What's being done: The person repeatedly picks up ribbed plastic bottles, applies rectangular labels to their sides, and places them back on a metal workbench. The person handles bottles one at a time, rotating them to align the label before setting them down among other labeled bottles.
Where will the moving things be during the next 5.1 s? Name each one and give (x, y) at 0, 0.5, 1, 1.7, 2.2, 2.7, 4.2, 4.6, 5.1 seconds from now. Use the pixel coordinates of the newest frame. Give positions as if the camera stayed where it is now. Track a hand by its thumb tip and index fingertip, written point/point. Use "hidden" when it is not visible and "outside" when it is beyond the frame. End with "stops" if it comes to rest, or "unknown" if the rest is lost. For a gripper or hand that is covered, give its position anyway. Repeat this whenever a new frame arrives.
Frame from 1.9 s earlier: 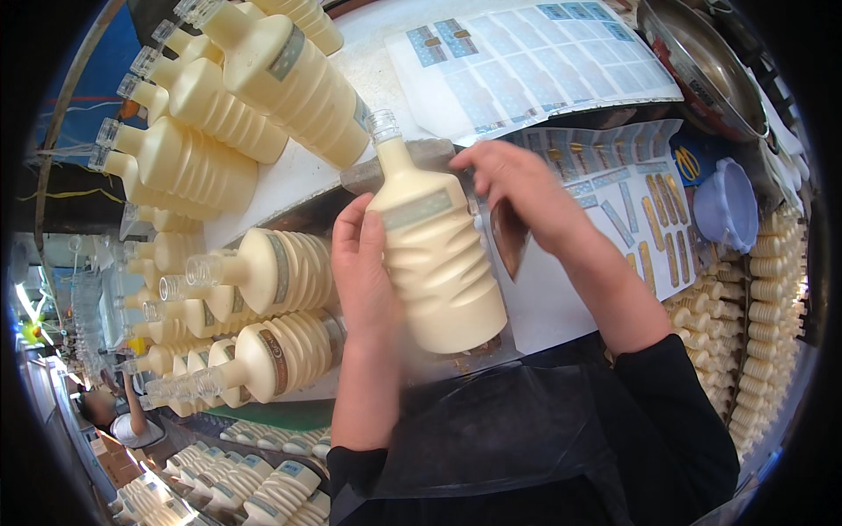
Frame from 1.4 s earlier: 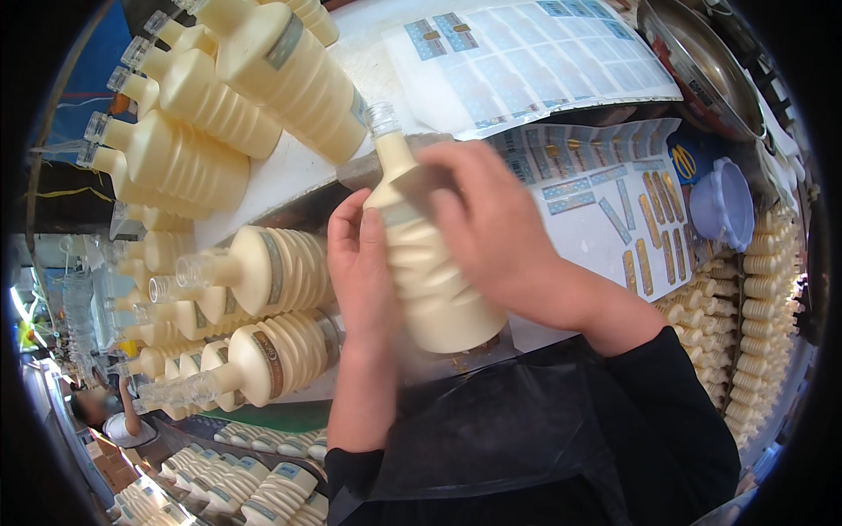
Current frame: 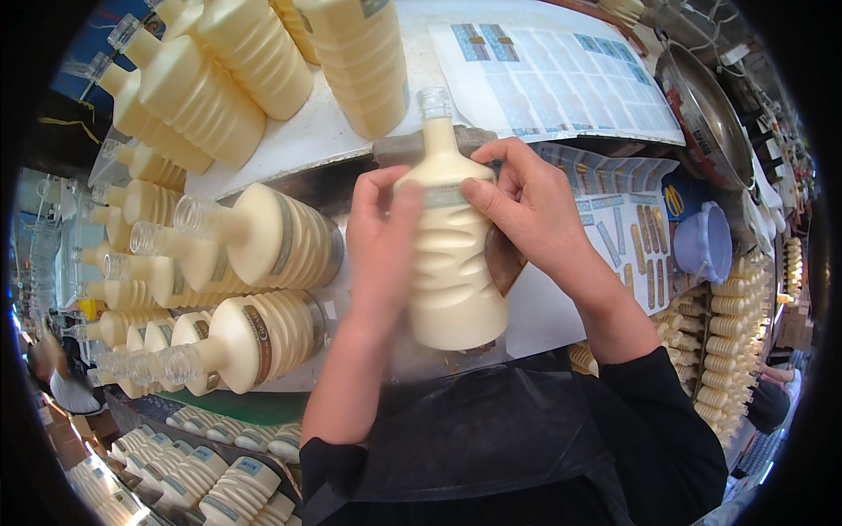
brown flat scraper: (504, 260) (503, 262) (504, 262) (504, 263) (509, 262) (516, 186) (426, 139) (491, 143) (493, 150)
left hand: (411, 181)/(408, 174) (397, 183)/(408, 172) (396, 183)/(404, 173) (385, 187)/(407, 174) (390, 188)/(407, 176) (423, 209)/(413, 176) (387, 188)/(404, 176) (389, 195)/(399, 179) (411, 276)/(380, 233)
right hand: (468, 186)/(484, 166) (464, 190)/(482, 169) (466, 190)/(482, 169) (467, 189)/(482, 170) (478, 187)/(484, 166) (524, 162)/(516, 145) (468, 156)/(463, 110) (506, 158)/(511, 121) (503, 165)/(508, 128)

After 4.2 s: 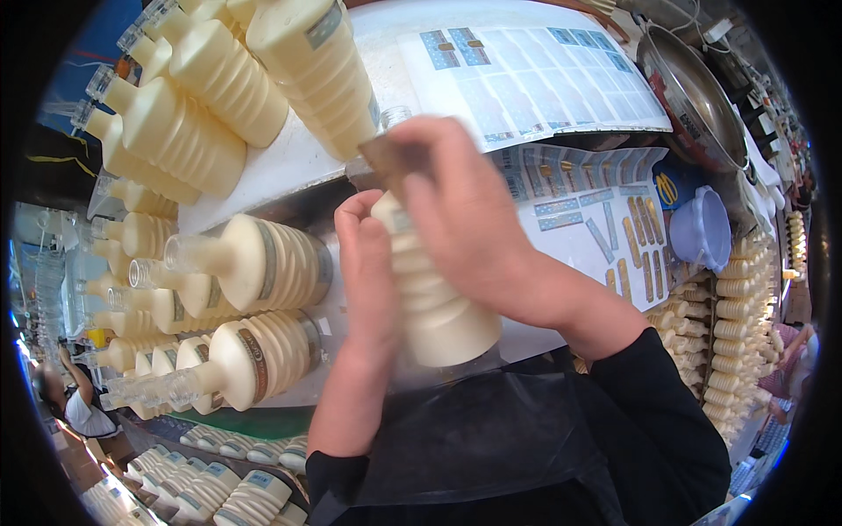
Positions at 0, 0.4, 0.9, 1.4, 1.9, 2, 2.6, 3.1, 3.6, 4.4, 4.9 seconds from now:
cream ribbed bottle: (424, 263) (430, 259) (422, 258) (416, 253) (418, 258) (418, 258) (429, 249) stops
brown flat scraper: (391, 160) (464, 153) (465, 160) (520, 107) (609, 107) (612, 134) (595, 248) (554, 308) (505, 368) stops
blue barcode label: hidden hidden hidden hidden hidden (599, 78) (566, 186) (457, 319) (446, 318) stops
left hand: (360, 211)/(379, 195) (367, 215)/(377, 197) (398, 290)/(366, 250) (432, 329)/(349, 258) (430, 320)/(356, 254) (431, 321)/(357, 254) (422, 321)/(377, 274) (427, 301)/(382, 260) (423, 318)/(373, 269) (430, 324)/(374, 274) (435, 320)/(376, 273)
right hand: (434, 172)/(425, 126) (480, 167)/(482, 128) (476, 175)/(479, 136) (539, 105)/(528, 88) (613, 79)/(607, 75) (613, 96)/(604, 89) (573, 188)/(570, 184) (464, 353)/(461, 341) (465, 324)/(490, 263) (462, 318)/(483, 253) (457, 318)/(482, 251)

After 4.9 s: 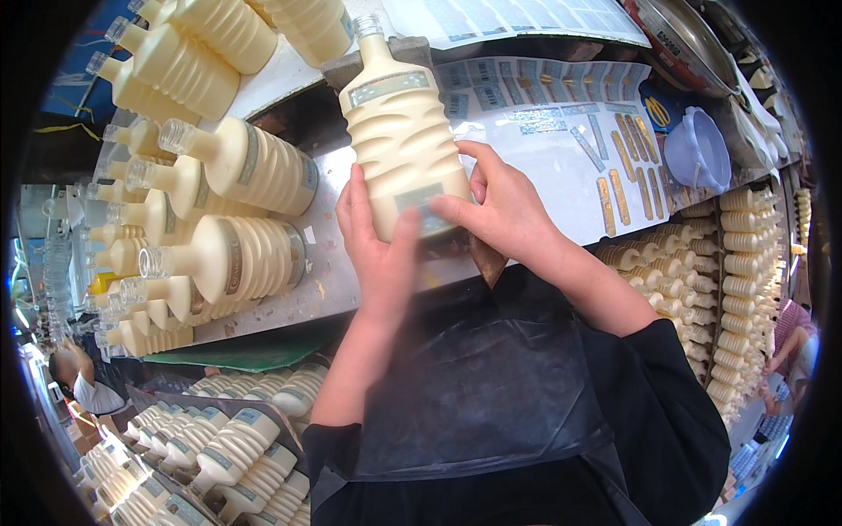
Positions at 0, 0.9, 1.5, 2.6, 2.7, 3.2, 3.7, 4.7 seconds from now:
brown flat scraper: (488, 260) (488, 227) (409, 254) hidden hidden (447, 176) (421, 268) hidden
left hand: (413, 209)/(355, 167) (424, 213)/(356, 168) (362, 202)/(354, 172) (350, 199)/(361, 174) (337, 202)/(354, 175) (413, 229)/(353, 184) (397, 232)/(353, 193) (394, 235)/(402, 191)
right hand: (435, 205)/(461, 148) (456, 166)/(461, 138) (448, 245)/(436, 231) (414, 264)/(407, 249) (411, 272)/(400, 259) (464, 200)/(456, 179) (449, 243)/(429, 224) (622, 242)/(621, 223)

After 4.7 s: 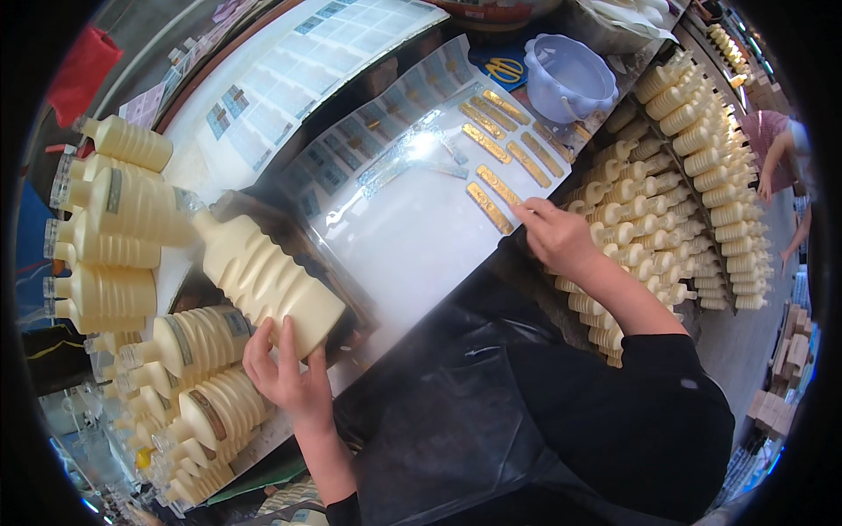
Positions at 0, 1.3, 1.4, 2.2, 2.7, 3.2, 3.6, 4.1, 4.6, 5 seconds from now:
brown flat scraper: hidden (487, 288) (484, 287) (495, 260) (412, 310) (317, 258) (313, 263) (312, 264) (321, 266) (321, 264)
long gold strip label: (489, 208) (440, 239) (440, 239) (421, 223) (301, 280) (242, 255) (240, 258) (238, 258) (245, 253) (248, 252)
left hand: (312, 346)/(289, 319) (372, 324)/(360, 315) (389, 315)/(379, 304) (406, 246)/(404, 236) (277, 293)/(268, 291) (231, 272)/(234, 278) (231, 274)/(232, 285) (215, 268)/(211, 261) (228, 260)/(223, 253) (225, 260)/(224, 251)
right hand: (532, 226)/(519, 210) (456, 248)/(447, 229) (456, 248)/(447, 230) (448, 210)/(435, 220) (327, 274)/(339, 282) (254, 228)/(270, 228) (253, 231)/(270, 230) (252, 233)/(266, 231) (249, 235)/(253, 226) (253, 232)/(257, 222)

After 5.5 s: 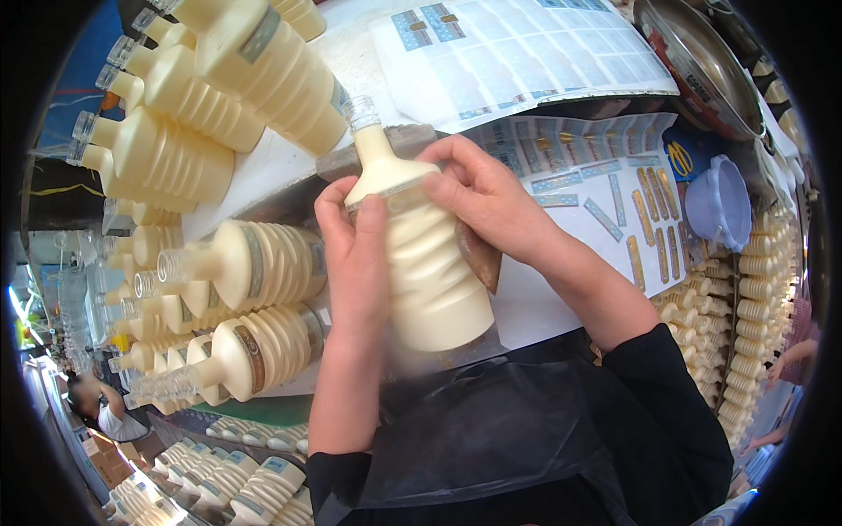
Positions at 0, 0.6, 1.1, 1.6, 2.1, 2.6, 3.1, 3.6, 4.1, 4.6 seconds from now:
brown flat scraper: (482, 259) (473, 268) (476, 262) (463, 273) (479, 260) (478, 261) (485, 229) (466, 195) (482, 245) (489, 244)
left hand: (366, 195)/(357, 181) (355, 198)/(351, 182) (360, 196)/(354, 182) (369, 196)/(358, 182) (373, 195)/(360, 181) (376, 194)/(361, 181) (367, 192)/(361, 178) (347, 194)/(367, 178) (337, 202)/(368, 176) (354, 199)/(374, 177)
right hand: (425, 178)/(420, 171) (418, 188)/(413, 172) (414, 188)/(419, 172) (406, 193)/(426, 164) (417, 187)/(430, 168) (413, 188)/(430, 168) (443, 157)/(435, 152) (470, 178)/(469, 150) (422, 177)/(430, 166) (427, 179)/(430, 168)

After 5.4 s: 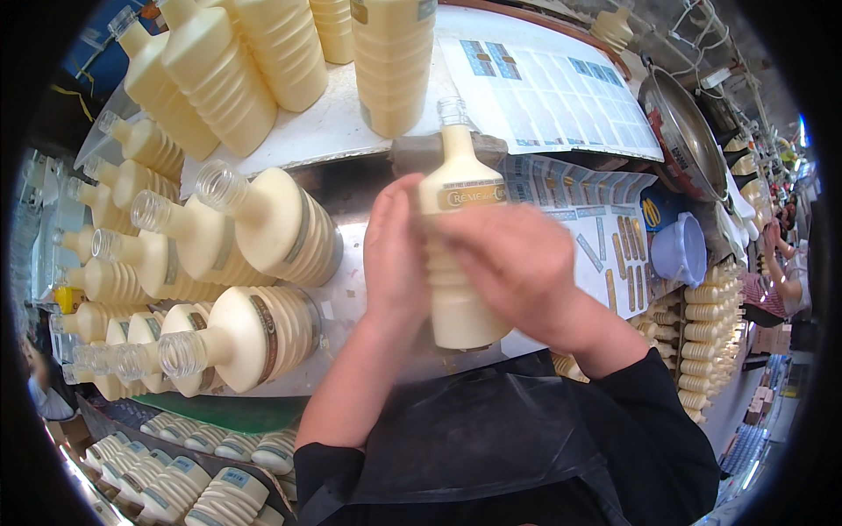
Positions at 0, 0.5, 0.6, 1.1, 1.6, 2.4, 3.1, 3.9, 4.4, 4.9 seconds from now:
cream ribbed bottle: (464, 239) (469, 244) (470, 244) (467, 245) (454, 247) (445, 253) (433, 246) (454, 242) stops
brown flat scraper: (437, 229) (494, 155) (481, 152) (512, 156) (484, 150) (478, 144) (530, 131) (562, 215) hidden hidden
long gold strip label: (471, 196) (467, 199) (461, 200) (465, 199) (443, 203) (432, 198) (421, 206) (450, 187) (456, 183) (454, 179)
blue label with gold stripe: (503, 60) (503, 60) (503, 60) (503, 60) (503, 60) (503, 60) (503, 60) (535, 137) (483, 323) (474, 315)
left hand: (398, 190)/(423, 176) (392, 192)/(426, 179) (395, 192)/(429, 179) (434, 190)/(427, 181) (425, 188)/(416, 186) (397, 177)/(426, 183) (378, 204)/(405, 198) (443, 312)/(403, 268) (426, 303)/(405, 262) (442, 304)/(403, 271)
right hand: (475, 236)/(463, 214) (500, 147)/(500, 113) (491, 149)/(487, 112) (519, 159)/(523, 127) (495, 160)/(495, 124) (485, 158)/(492, 126) (534, 83)/(524, 71) (549, 162)/(549, 159) (524, 321)/(516, 317) (524, 311)/(510, 314)

